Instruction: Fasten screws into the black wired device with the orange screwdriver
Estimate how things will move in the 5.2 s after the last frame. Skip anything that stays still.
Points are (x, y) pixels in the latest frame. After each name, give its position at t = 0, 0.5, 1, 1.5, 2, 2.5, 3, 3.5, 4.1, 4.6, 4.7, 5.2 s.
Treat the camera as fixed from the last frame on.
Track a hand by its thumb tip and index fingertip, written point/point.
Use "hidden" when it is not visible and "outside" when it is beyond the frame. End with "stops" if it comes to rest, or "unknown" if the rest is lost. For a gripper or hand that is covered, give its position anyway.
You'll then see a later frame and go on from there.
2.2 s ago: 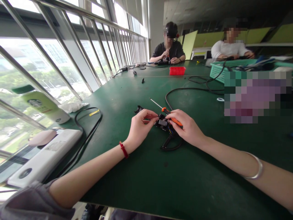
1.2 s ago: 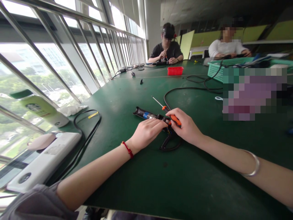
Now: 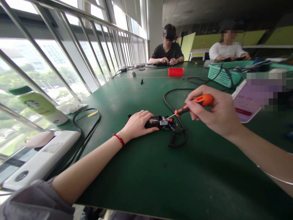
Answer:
right hand: (186, 104)/(189, 107) (185, 106)/(186, 106) (186, 104)/(188, 100) (186, 102)/(185, 103) (187, 104)/(184, 100) (186, 104)/(185, 101) (186, 104)/(184, 95) (185, 103)/(185, 103) (184, 108)/(185, 103) (182, 111)/(183, 93) (180, 112)/(182, 91) (183, 106)/(186, 100)

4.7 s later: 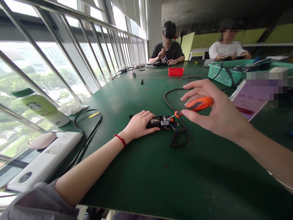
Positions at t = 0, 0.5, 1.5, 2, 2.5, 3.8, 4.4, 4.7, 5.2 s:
orange and black screwdriver: (187, 110) (188, 107) (186, 108) (194, 113) (192, 112) (192, 112) (189, 109) (188, 109) (191, 114)
right hand: (182, 112)/(183, 91) (185, 105)/(188, 100) (184, 113)/(186, 104) (190, 111)/(194, 115) (187, 112)/(190, 108) (185, 107)/(189, 109) (186, 108)/(186, 99) (187, 108)/(186, 98) (186, 108)/(186, 107)

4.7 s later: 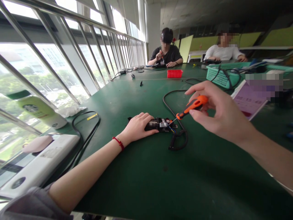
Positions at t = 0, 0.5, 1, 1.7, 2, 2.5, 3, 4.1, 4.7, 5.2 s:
orange and black screwdriver: (186, 112) (190, 117) (191, 116) (187, 112) (187, 113) (181, 123) (167, 127) (182, 106) (174, 115) (175, 115)
black wired device: (152, 124) (151, 124) (152, 124) (152, 124) (152, 124) (144, 122) (94, 110) (145, 115) (157, 122) (158, 121)
left hand: (159, 131)/(153, 122) (159, 132)/(153, 122) (159, 131)/(154, 122) (159, 132)/(154, 122) (159, 130)/(154, 122) (147, 125)/(143, 121) (105, 109)/(94, 109) (146, 119)/(146, 113) (116, 112)/(121, 108) (118, 112)/(121, 113)
right hand: (185, 111)/(185, 101) (185, 111)/(185, 110) (187, 110)/(185, 101) (183, 114)/(184, 100) (184, 112)/(185, 99) (177, 132)/(171, 130) (171, 133)/(163, 130) (179, 120)/(177, 113) (173, 125)/(171, 119) (177, 130)/(172, 118)

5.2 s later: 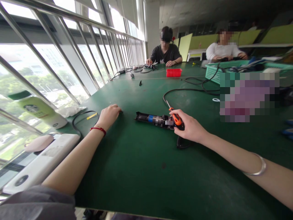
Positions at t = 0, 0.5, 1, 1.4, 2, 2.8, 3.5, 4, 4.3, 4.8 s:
orange and black screwdriver: (174, 114) (173, 113) (171, 116) (171, 116) (170, 116) (171, 115) (169, 116) (170, 116) (187, 105) (192, 108)
left hand: (118, 111)/(121, 112) (122, 114)/(127, 113) (123, 113)/(126, 114) (143, 114)/(143, 115) (159, 122)/(160, 123) (165, 129)/(165, 129) (165, 128)/(165, 127) (164, 129)/(163, 125) (154, 128)/(154, 113) (158, 129)/(151, 121)
right hand: (175, 129)/(171, 116) (173, 127)/(171, 116) (169, 129)/(169, 119) (169, 127)/(169, 120) (169, 126)/(168, 120) (172, 127)/(168, 117) (172, 126)/(168, 117) (172, 124)/(172, 116) (185, 105)/(187, 106) (194, 103)/(199, 103)

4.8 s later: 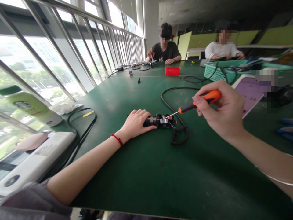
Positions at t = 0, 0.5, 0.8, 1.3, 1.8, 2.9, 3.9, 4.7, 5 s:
orange and black screwdriver: (192, 106) (189, 108) (191, 107) (190, 107) (191, 110) (190, 110) (190, 110) (190, 109) (191, 115)
right hand: (194, 101)/(199, 101) (190, 104)/(194, 103) (192, 103)/(197, 102) (195, 105)/(194, 92) (190, 103)/(190, 101) (187, 108)/(190, 99) (189, 108)/(192, 101) (188, 109)/(192, 94) (183, 113)/(186, 103)

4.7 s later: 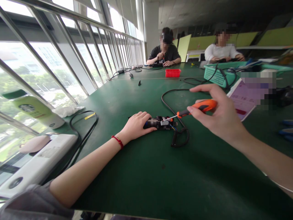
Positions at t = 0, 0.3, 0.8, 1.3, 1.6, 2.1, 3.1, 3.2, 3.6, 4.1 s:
orange and black screwdriver: (190, 111) (190, 117) (189, 113) (189, 109) (195, 112) (196, 112) (194, 109) (194, 111) (196, 114) (195, 116)
right hand: (188, 111)/(192, 96) (183, 115)/(186, 105) (185, 116)/(190, 102) (186, 114)/(193, 96) (195, 110)/(197, 113) (197, 110)/(200, 115) (194, 110)/(195, 92) (193, 107)/(194, 100) (190, 108)/(192, 110) (188, 114)/(192, 107)

